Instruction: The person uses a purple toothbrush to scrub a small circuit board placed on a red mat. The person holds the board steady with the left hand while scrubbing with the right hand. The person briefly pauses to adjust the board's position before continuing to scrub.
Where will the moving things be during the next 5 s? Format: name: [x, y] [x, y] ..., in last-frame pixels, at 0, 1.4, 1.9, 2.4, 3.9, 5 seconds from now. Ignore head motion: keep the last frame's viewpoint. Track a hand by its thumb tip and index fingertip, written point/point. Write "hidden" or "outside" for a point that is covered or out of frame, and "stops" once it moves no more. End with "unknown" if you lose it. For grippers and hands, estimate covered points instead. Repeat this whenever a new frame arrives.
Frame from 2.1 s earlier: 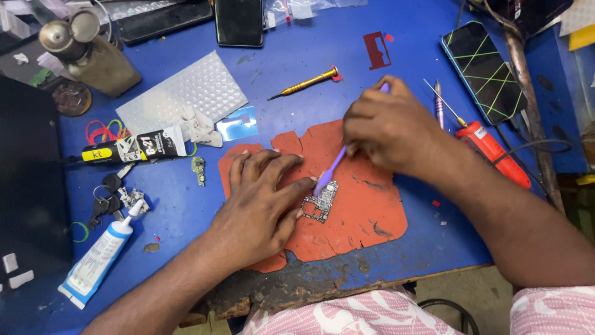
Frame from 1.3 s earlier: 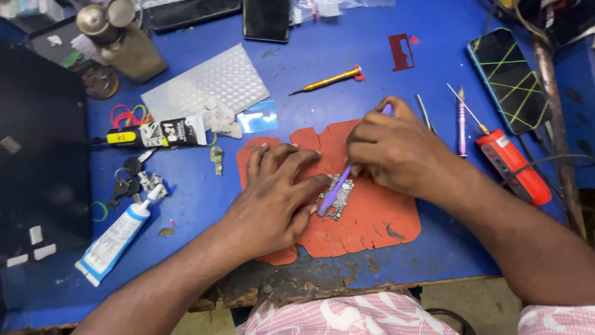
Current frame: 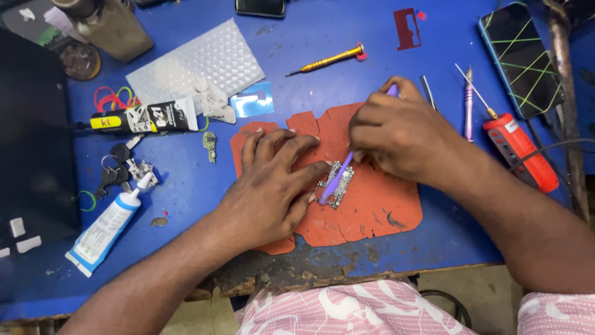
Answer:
purple toothbrush: [346, 164] [374, 142] [365, 154] [360, 170] [363, 157] [363, 151]
small circuit board: [335, 184] [333, 199] [330, 192] [333, 190] stops
left hand: [304, 198]/[324, 168] [313, 164]/[319, 148] [318, 221]/[335, 168] [316, 211]/[338, 170] [316, 211]/[341, 169] [314, 210]/[336, 168]
right hand: [372, 150]/[366, 150] [397, 130]/[390, 122] [381, 141]/[378, 134] [385, 167]/[380, 161] [375, 149]/[377, 143] [378, 138]/[373, 134]

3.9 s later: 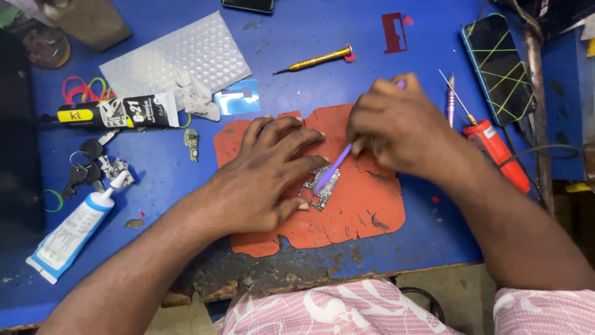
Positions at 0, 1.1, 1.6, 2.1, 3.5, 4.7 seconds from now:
right hand: [356, 146]/[358, 140] [360, 135]/[354, 131] [357, 142]/[352, 137] [355, 152]/[347, 143] [352, 155]/[347, 144] [364, 146]/[355, 140]

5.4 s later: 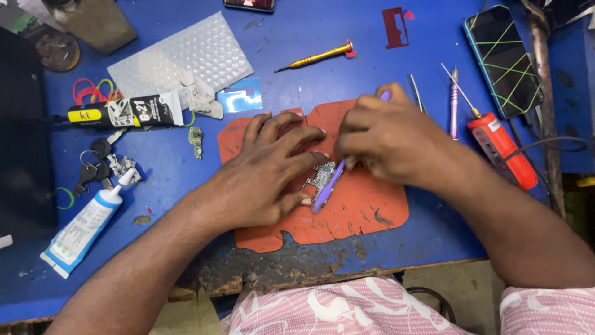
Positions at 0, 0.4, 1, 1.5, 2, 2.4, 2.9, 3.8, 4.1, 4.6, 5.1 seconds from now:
purple toothbrush: [338, 170] [344, 164] [338, 169] [346, 144] [345, 148] [346, 144] [349, 150] [347, 162] [347, 166] [342, 167] [354, 142]
right hand: [363, 160]/[345, 155] [360, 159]/[353, 148] [358, 157]/[346, 152] [363, 133]/[355, 130] [369, 138]/[356, 133] [366, 133]/[355, 128] [370, 138]/[359, 135] [367, 156]/[357, 151] [372, 164]/[359, 154] [362, 160]/[356, 153] [369, 124]/[363, 124]

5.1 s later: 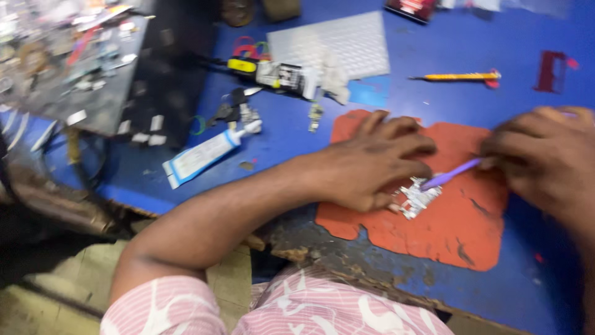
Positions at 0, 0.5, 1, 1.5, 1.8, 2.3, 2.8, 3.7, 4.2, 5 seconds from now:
purple toothbrush: [467, 167] [444, 168] [462, 161] [463, 162] [464, 162] [445, 173] [467, 161] [450, 171] [463, 161] [441, 177]
small circuit board: [416, 197] [413, 189] [423, 189] [427, 189] stops
left hand: [385, 202]/[425, 177] [388, 206]/[428, 168] [392, 194]/[432, 167] [389, 200]/[436, 167] [391, 199]/[436, 168] [392, 195]/[440, 166] [389, 189]/[434, 167] [391, 194]/[439, 169] [390, 193]/[434, 168] [394, 191]/[441, 166]
right hand: [492, 154]/[487, 152] [477, 161]/[466, 155] [499, 159]/[481, 148] [478, 167]/[480, 157] [477, 165]/[478, 155] [471, 172]/[470, 160] [494, 161]/[479, 152] [467, 170]/[467, 160] [482, 158]/[478, 152] [475, 178]/[464, 165]

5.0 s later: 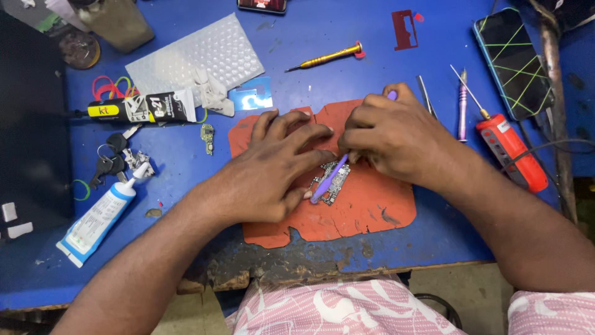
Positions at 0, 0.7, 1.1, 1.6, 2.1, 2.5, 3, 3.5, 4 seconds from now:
purple toothbrush: [340, 164] [345, 161] [359, 147] [347, 168] [364, 147] [359, 154] [356, 160] [347, 158] [357, 145]
right hand: [368, 155]/[354, 147] [365, 153]/[356, 147] [376, 141]/[366, 136] [373, 161]/[361, 151] [380, 140]/[373, 134] [378, 143]/[370, 137] [375, 155]/[365, 144] [370, 147]/[361, 141] [374, 145]/[365, 134]

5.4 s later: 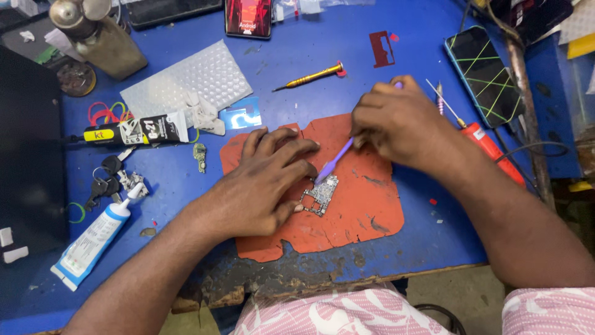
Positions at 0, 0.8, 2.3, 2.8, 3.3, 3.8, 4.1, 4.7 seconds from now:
purple toothbrush: [345, 149] [333, 168] [346, 155] [339, 163] [349, 152] [337, 171] [341, 166] [341, 151]
right hand: [361, 139]/[360, 138] [356, 161]/[354, 154] [364, 154]/[363, 146] [358, 151]/[358, 151] [368, 146]/[363, 143] [366, 165]/[364, 157] [364, 157]/[363, 153] [363, 138]/[359, 139]

